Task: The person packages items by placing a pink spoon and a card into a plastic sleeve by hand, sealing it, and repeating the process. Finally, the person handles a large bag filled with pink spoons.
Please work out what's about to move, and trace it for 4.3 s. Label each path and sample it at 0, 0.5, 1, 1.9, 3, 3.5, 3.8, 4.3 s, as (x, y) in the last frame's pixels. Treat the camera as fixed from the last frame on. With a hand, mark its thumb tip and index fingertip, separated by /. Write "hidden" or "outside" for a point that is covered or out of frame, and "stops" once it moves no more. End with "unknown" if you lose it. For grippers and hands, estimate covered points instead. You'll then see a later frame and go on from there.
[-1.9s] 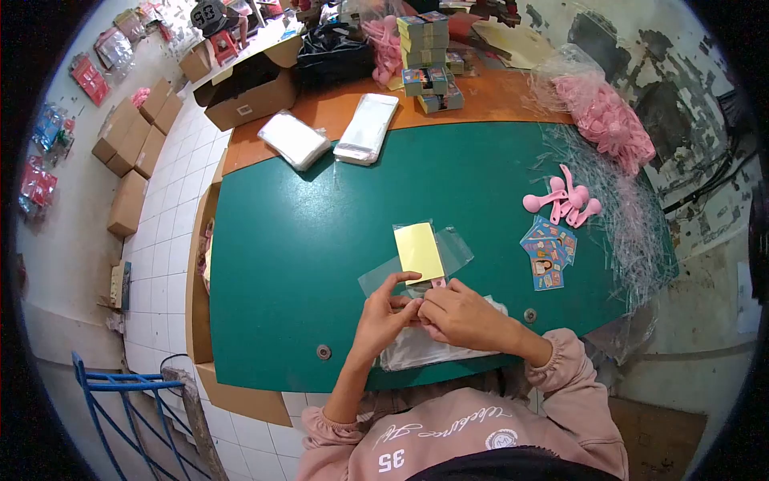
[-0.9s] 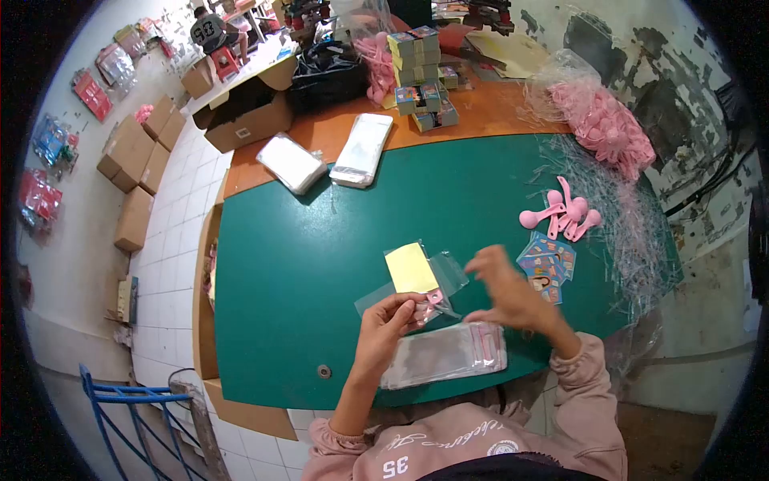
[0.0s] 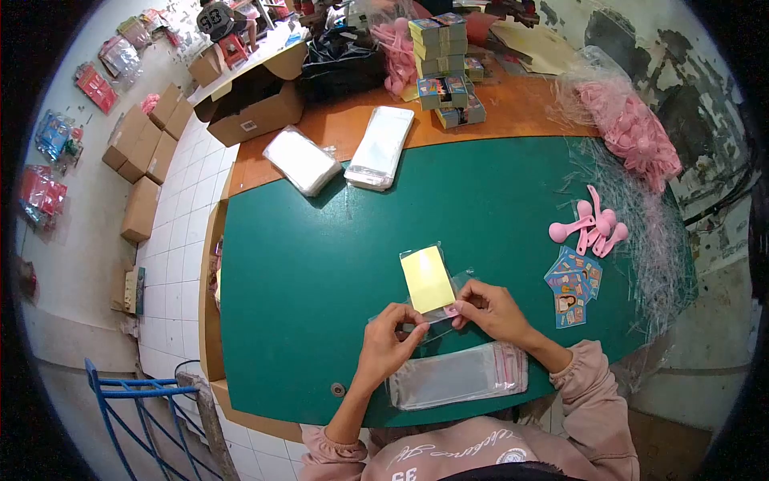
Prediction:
clear packet with card and pink spoon: (429, 283) (427, 281) (281, 271) (237, 272) stops
clear plastic sleeve: (477, 351) (477, 351) (477, 351) (441, 367) (476, 454) (469, 425) (465, 414) (462, 417)
pink plastic spoon: (568, 227) (568, 227) (568, 229) (486, 253) (434, 334) (407, 322) (413, 332) (426, 335)
picture card with yellow back: (570, 310) (570, 310) (570, 310) (570, 310) (570, 310) (568, 309) (529, 302) (500, 312)
left hand: (425, 325)/(419, 322) (421, 319)/(414, 311) (289, 306)/(274, 283) (441, 281)/(441, 284) (451, 288)/(464, 289) (422, 285)/(438, 288) (450, 295)/(458, 300) (460, 304)/(464, 306)
right hand: (455, 307)/(458, 308) (456, 301)/(453, 287) (579, 233)/(572, 222) (509, 253)/(512, 235) (493, 313)/(479, 286) (577, 303)/(590, 288) (551, 298)/(553, 281) (519, 303)/(516, 288)

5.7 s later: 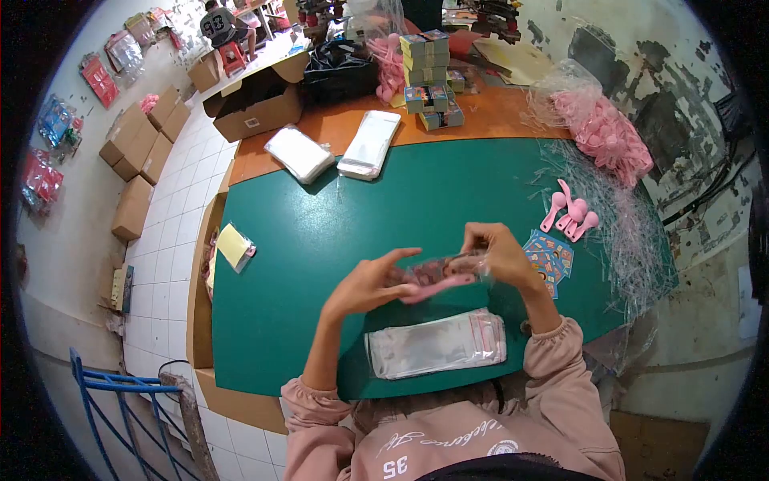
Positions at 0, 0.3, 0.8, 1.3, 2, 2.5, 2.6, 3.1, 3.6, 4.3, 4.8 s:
clear plastic sleeve: (439, 275) (433, 272) (421, 243) (420, 249) (420, 257) (426, 252) (428, 249) (426, 239) (424, 238) (359, 242) (221, 233)
pink plastic spoon: (435, 287) (419, 283) hidden hidden (429, 269) (440, 265) (444, 264) (440, 259) (440, 261) (376, 263) hidden
picture card with yellow back: (445, 269) (435, 267) (419, 233) (417, 239) (419, 238) (424, 236) (425, 235) (425, 230) (423, 230) (360, 235) (218, 231)
left hand: (414, 285)/(415, 248) (393, 275)/(395, 243) (400, 264)/(395, 246) (401, 281)/(389, 253) (405, 286)/(409, 259) (415, 282)/(426, 271) (411, 281)/(421, 269) (417, 279)/(413, 273) (411, 264)/(405, 260) (343, 250)/(340, 239) (229, 244)/(209, 232)
right hand: (456, 265)/(458, 258) (455, 265)/(452, 259) (431, 294)/(425, 266) (415, 311)/(417, 296) (600, 194)/(598, 187) (443, 280)/(442, 262) (445, 277)/(446, 265) (446, 271)/(450, 265) (444, 259)/(451, 259) (456, 269)/(448, 247) (561, 247)/(557, 238)

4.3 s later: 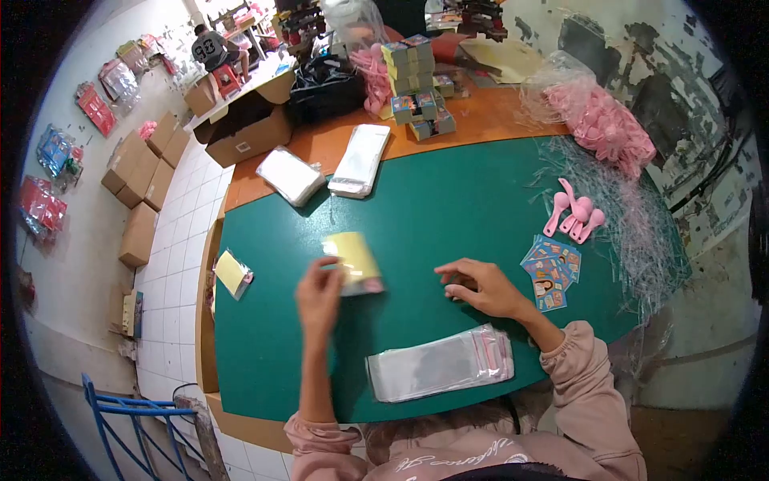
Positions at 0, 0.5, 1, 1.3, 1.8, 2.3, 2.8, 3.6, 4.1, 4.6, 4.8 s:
clear plastic sleeve: (353, 263) (219, 260) hidden hidden hidden hidden hidden hidden hidden hidden hidden
picture card with yellow back: (351, 257) (214, 257) hidden hidden hidden hidden hidden hidden hidden hidden hidden
clear plastic sleeve: hidden (440, 360) (450, 358) (430, 345) (417, 303) (427, 280) (397, 259) (417, 286) (426, 296) (428, 295) (438, 260)
pink plastic spoon: (556, 213) (556, 213) (528, 200) (467, 241) (453, 260) (445, 271) (401, 279) (405, 306) (412, 315) (416, 310) (429, 272)
picture card with yellow back: (549, 293) (549, 293) (549, 293) (549, 293) (549, 293) (549, 293) (548, 294) (458, 273) (449, 290) (437, 291) (430, 257)
left hand: (337, 273)/(333, 261) (228, 271)/(208, 259) (450, 336)/(448, 316) (443, 318)/(441, 310) (417, 276)/(415, 264) (423, 275)/(435, 284) (366, 247)/(392, 237) (408, 269)/(424, 269) (425, 279)/(431, 271) (418, 283)/(412, 248) (395, 279)/(389, 245)
right hand: (454, 286)/(444, 263) (566, 251)/(561, 242) (535, 194)/(530, 177) (487, 226)/(486, 216) (473, 244)/(473, 230) (472, 251)/(473, 241) (545, 288)/(562, 269) (468, 266)/(451, 256) (452, 277)/(444, 265) (448, 291)/(442, 282) (455, 264)/(463, 263)

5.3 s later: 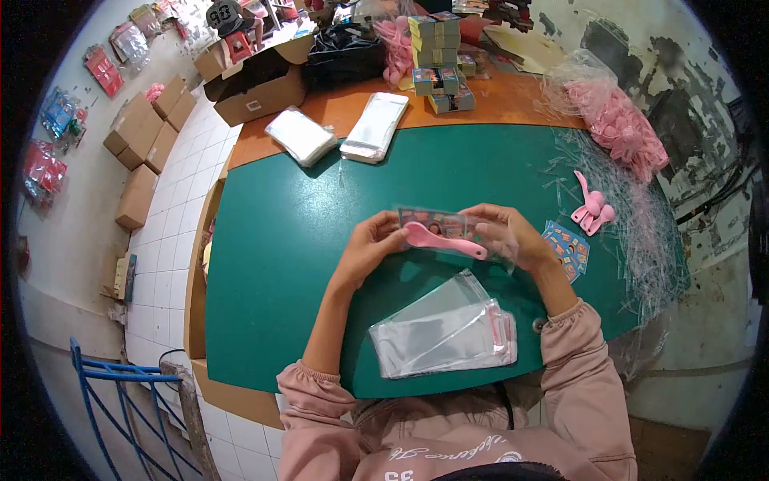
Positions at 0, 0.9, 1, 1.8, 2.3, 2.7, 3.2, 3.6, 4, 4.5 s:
clear plastic sleeve: (452, 234) (421, 214) (420, 213) (419, 216) (416, 220) (415, 220) (423, 214) (427, 205) stops
pink plastic spoon: (443, 242) (431, 230) (430, 230) (427, 232) (425, 233) (425, 233) (433, 226) (439, 230) stops
picture card with yellow back: (434, 226) (420, 199) (420, 200) (419, 203) (418, 203) (415, 201) (421, 197) (426, 201) stops
left hand: (408, 233)/(410, 221) (407, 243)/(399, 221) (408, 244)/(397, 222) (408, 239)/(401, 220) (408, 244)/(413, 219) (411, 244)/(425, 240) (400, 240)/(411, 227) (415, 246)/(410, 244) (414, 239)/(408, 233) (412, 232)/(407, 216)
right hand: (475, 228)/(463, 220) (434, 269)/(429, 252) (425, 272)/(422, 256) (427, 272)/(430, 261) (470, 265)/(476, 257) (609, 192)/(611, 168) (449, 237)/(450, 229) (449, 234)/(450, 235) (449, 228)/(454, 225) (448, 231)/(445, 216)

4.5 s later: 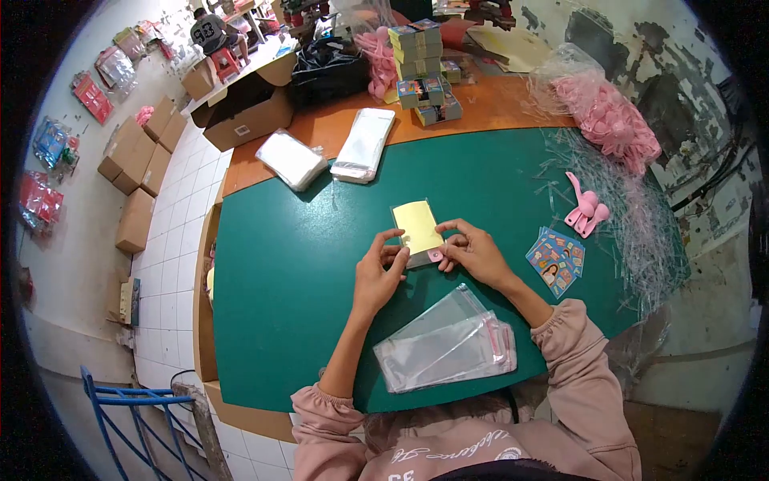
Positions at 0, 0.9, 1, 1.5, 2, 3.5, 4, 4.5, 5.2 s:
clear plastic sleeve: (418, 232) (196, 295) stops
pink plastic spoon: (434, 255) (195, 291) (195, 294) (200, 296) stops
picture card with yellow back: (417, 226) (194, 297) (195, 299) stops
clear plastic sleeve: (434, 328) (434, 328) (434, 328) (434, 328) (434, 328) (425, 309) (419, 294) (409, 300) (419, 307)
pink plastic spoon: hidden hidden (559, 212) (555, 204) (555, 204) (485, 251) (473, 274) (462, 256) (448, 277)
left hand: (406, 252)/(401, 236) (220, 298)/(206, 292) (221, 299)/(207, 293) (221, 300)/(207, 294) (221, 300)/(207, 295) (428, 297)/(429, 275) (415, 283)/(414, 277) (418, 277)/(409, 255) (424, 276)/(425, 268)
right hand: (442, 248)/(438, 233) (559, 205)/(564, 197) (558, 205)/(560, 198) (660, 169)/(650, 156) (607, 187)/(612, 179) (508, 218)/(505, 213) (486, 242)/(487, 238) (489, 242)/(495, 231) (464, 264)/(472, 247)

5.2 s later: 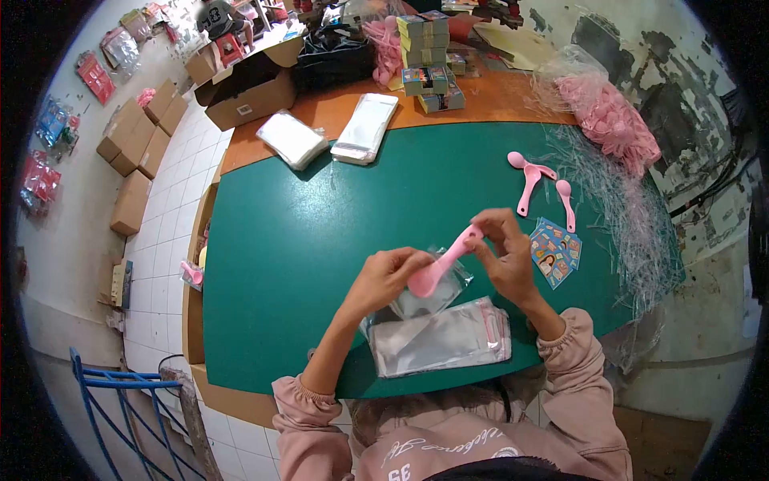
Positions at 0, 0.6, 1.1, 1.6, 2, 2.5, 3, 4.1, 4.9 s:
clear plastic sleeve: (415, 289) (406, 295) (415, 294) (414, 292) (415, 290) (422, 284) (408, 254) (431, 271) (415, 286)
pink plastic spoon: (445, 261) (476, 230) (467, 243) (461, 254) (463, 251) (433, 284) (394, 279) (415, 290) (401, 300)
picture card with yellow back: (554, 268) (554, 268) (554, 268) (554, 268) (554, 268) (554, 268) hidden (501, 241) (445, 271)
left hand: (421, 256)/(422, 250) (416, 302)/(423, 278) (425, 279)/(424, 257) (423, 276)/(421, 253) (421, 265)/(424, 259) (426, 255)/(434, 253) (405, 239)/(422, 240) (439, 262)/(441, 268) (427, 257)/(430, 226)
right hand: (463, 244)/(471, 227) (508, 214)/(522, 203) (496, 225)/(508, 216) (490, 234)/(502, 223) (492, 234)/(504, 223) (453, 259)/(462, 245) (524, 268)/(519, 242) (519, 238)/(511, 217) (443, 263)/(441, 252)

